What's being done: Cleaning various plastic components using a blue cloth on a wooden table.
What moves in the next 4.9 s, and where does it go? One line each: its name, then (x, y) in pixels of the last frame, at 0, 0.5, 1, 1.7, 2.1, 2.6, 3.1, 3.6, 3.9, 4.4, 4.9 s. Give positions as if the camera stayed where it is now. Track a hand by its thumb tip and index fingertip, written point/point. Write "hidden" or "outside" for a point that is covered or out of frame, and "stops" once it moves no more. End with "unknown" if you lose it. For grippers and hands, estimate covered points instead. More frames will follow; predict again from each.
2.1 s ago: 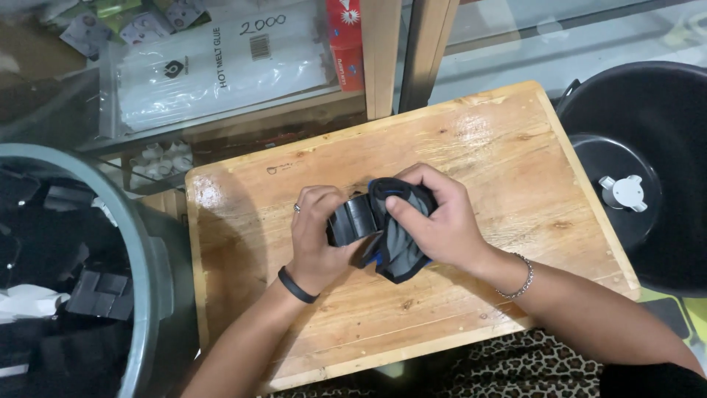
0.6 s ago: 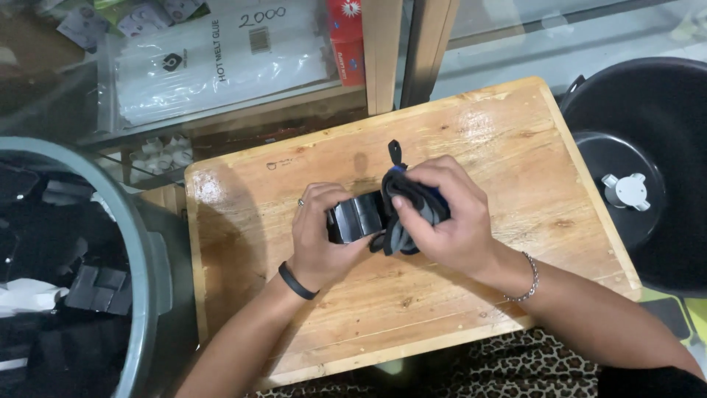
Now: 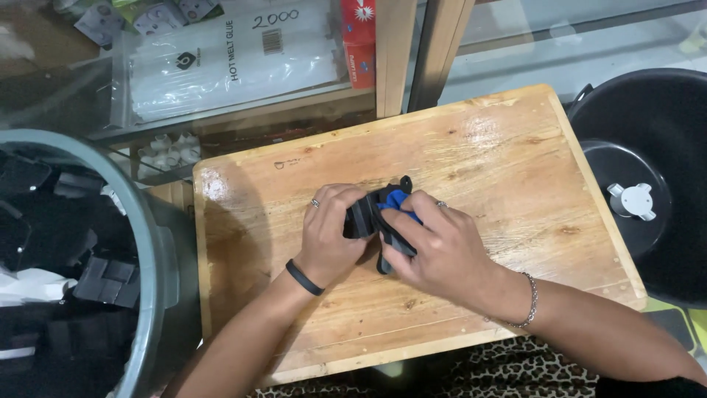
black plastic junction box: (360, 218) (365, 216) (357, 217) (356, 209) (369, 228) (365, 227) (353, 199) (357, 192) (353, 195) (357, 198) (351, 202)
blue and grey cloth: (394, 223) (400, 232) (394, 227) (398, 236) (403, 218) (395, 230) (406, 226) (423, 203) (396, 225) (401, 220) (397, 226)
left hand: (387, 219)/(365, 195) (390, 217)/(374, 194) (379, 213)/(363, 196) (369, 213)/(350, 190) (386, 227)/(376, 209) (385, 217)/(370, 204) (376, 214)/(342, 180) (358, 197)/(343, 174) (370, 218)/(345, 176) (369, 211)/(345, 169) (370, 234)/(345, 183)
right hand: (380, 239)/(383, 220) (388, 239)/(386, 217) (385, 232)/(374, 220) (387, 234)/(381, 218) (395, 209)/(386, 191) (382, 233)/(375, 217) (428, 181)/(413, 178) (431, 173)/(438, 161) (384, 198)/(381, 181) (395, 193)/(388, 180) (386, 213)/(380, 195)

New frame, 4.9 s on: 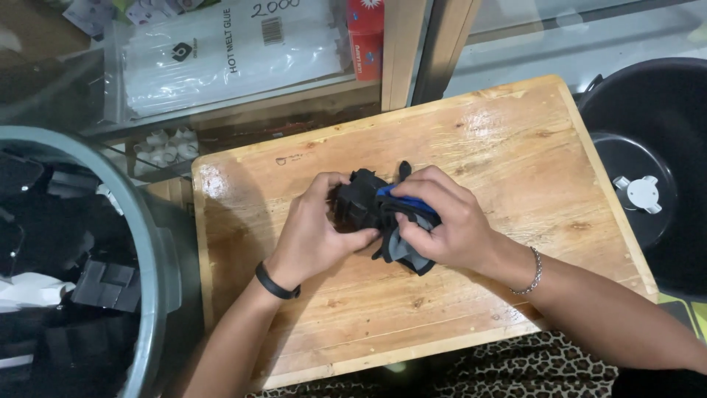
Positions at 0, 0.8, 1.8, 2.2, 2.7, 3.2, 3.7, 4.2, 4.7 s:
black plastic junction box: (357, 200) (356, 199) (363, 203) (364, 199) (368, 197) (374, 194) (372, 202) (374, 195) (373, 191)
blue and grey cloth: (405, 224) (390, 219) (396, 222) (389, 232) (404, 229) (400, 240) (397, 229) (393, 235) (399, 229)
left hand: (377, 233)/(350, 180) (376, 229)/(356, 163) (371, 221)/(367, 179) (373, 216)/(364, 177) (373, 222)/(361, 172) (373, 219)/(371, 179) (379, 212)/(373, 182) (378, 216)/(372, 177) (377, 212)/(375, 175)
right hand: (393, 212)/(387, 193) (373, 224)/(376, 204) (388, 211)/(390, 194) (370, 225)/(368, 200) (394, 203)/(393, 186) (378, 226)/(381, 208) (375, 208)/(380, 193) (368, 225)/(371, 211) (378, 211)/(377, 202)

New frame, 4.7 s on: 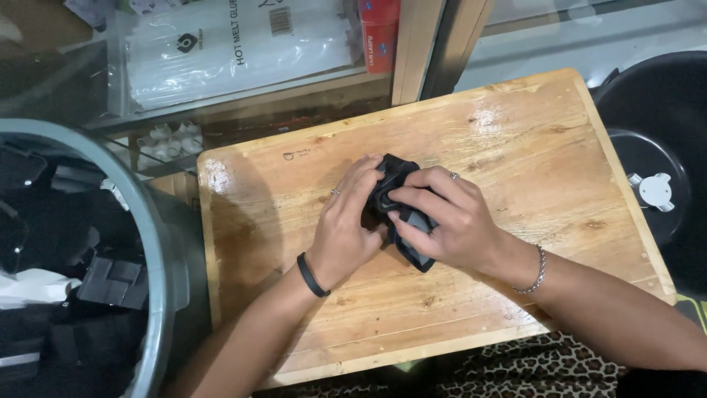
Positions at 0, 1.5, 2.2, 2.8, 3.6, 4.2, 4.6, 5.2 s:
blue and grey cloth: (412, 227) (428, 218) (424, 224) (408, 234) (403, 239) (426, 218) (427, 221) (422, 223)
left hand: (388, 209)/(388, 171) (391, 221)/(382, 168) (397, 215)/(385, 179) (387, 222)/(386, 172) (383, 220)/(371, 170) (391, 220)/(374, 166) (390, 219)/(378, 166) (394, 219)/(387, 171)
right hand: (390, 209)/(389, 199) (408, 192)/(415, 179) (402, 205)/(409, 193) (384, 229)/(388, 212) (382, 232)/(386, 217) (410, 204)/(416, 186) (407, 204)/(413, 186) (399, 203)/(406, 188)

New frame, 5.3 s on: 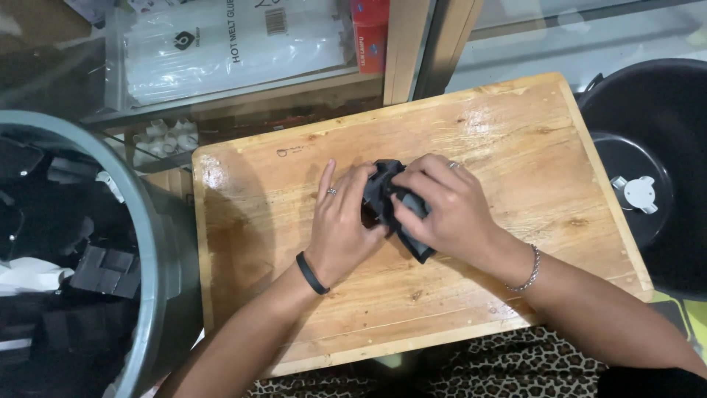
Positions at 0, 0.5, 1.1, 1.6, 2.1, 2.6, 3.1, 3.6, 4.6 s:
black plastic junction box: (379, 192) (373, 190) (375, 190) (375, 189) (368, 182) (369, 183) (381, 192) (379, 190) (375, 182)
blue and grey cloth: (411, 217) (407, 234) (417, 211) (407, 237) (399, 235) (414, 222) (418, 215) (400, 232) (415, 221)
left hand: (383, 217)/(376, 167) (381, 217)/(366, 170) (383, 212)/(368, 172) (384, 214)/(368, 167) (379, 200)/(355, 162) (381, 204)/(356, 165) (384, 207)/(380, 179) (376, 208)/(376, 179) (377, 210)/(372, 163)
right hand: (389, 198)/(396, 182) (379, 220)/(381, 206) (398, 187)/(403, 172) (383, 227)/(385, 213) (379, 221)/(383, 204) (395, 201)/(402, 186) (403, 195)/(406, 177) (379, 220)/(381, 207) (396, 201)/(396, 192)

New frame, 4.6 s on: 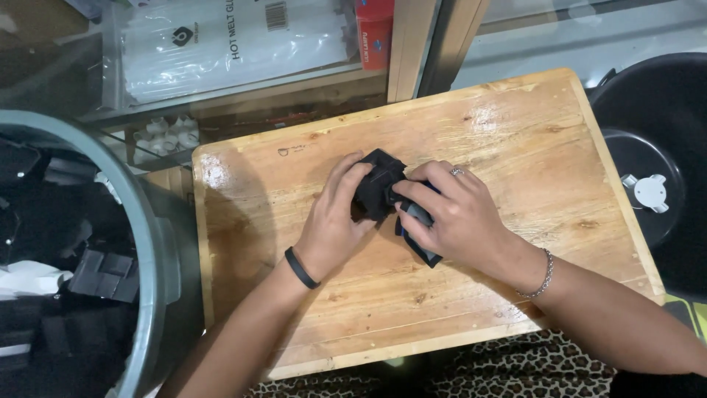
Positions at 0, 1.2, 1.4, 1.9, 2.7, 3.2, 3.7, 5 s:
blue and grey cloth: (418, 223) (420, 226) (417, 225) (422, 227) (445, 214) (420, 239) (432, 209) (423, 219)
left hand: (378, 212)/(373, 164) (383, 209)/(380, 167) (379, 209)/(373, 165) (386, 208)/(386, 168) (391, 200)/(381, 165) (380, 203)/(391, 169) (384, 201)/(370, 158) (380, 202)/(383, 164)
right hand: (398, 203)/(398, 194) (400, 198)/(398, 186) (397, 207)/(394, 193) (403, 194)/(404, 186) (432, 181)/(431, 174) (394, 217)/(399, 206) (418, 173)/(417, 161) (403, 197)/(405, 190)

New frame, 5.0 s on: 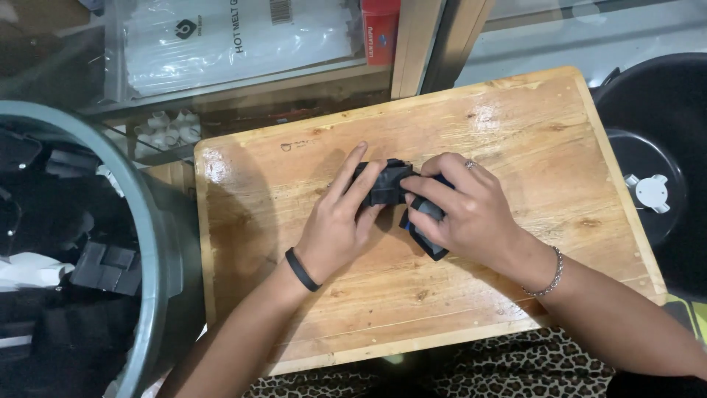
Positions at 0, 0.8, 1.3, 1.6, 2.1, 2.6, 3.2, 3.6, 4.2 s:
black plastic junction box: (383, 182) (378, 184) (378, 179) (381, 176) (376, 176) (378, 177) (385, 171) (363, 154) (379, 158)
blue and grey cloth: (425, 217) (421, 217) (417, 232) (419, 224) (421, 220) (422, 220) (421, 215) (400, 223) (400, 235)
left hand: (382, 199)/(387, 161) (384, 202)/(375, 158) (368, 208)/(369, 171) (383, 204)/(379, 168) (390, 206)/(363, 178) (388, 200)/(376, 160) (385, 200)/(377, 163) (355, 179)/(345, 144) (370, 186)/(355, 149)
right hand: (406, 194)/(407, 187) (402, 190)/(400, 175) (394, 211)/(394, 198) (401, 197)/(400, 186) (401, 194)/(401, 173) (403, 190)/(399, 173) (404, 185)/(402, 172) (393, 224)/(379, 180) (378, 223)/(381, 190)

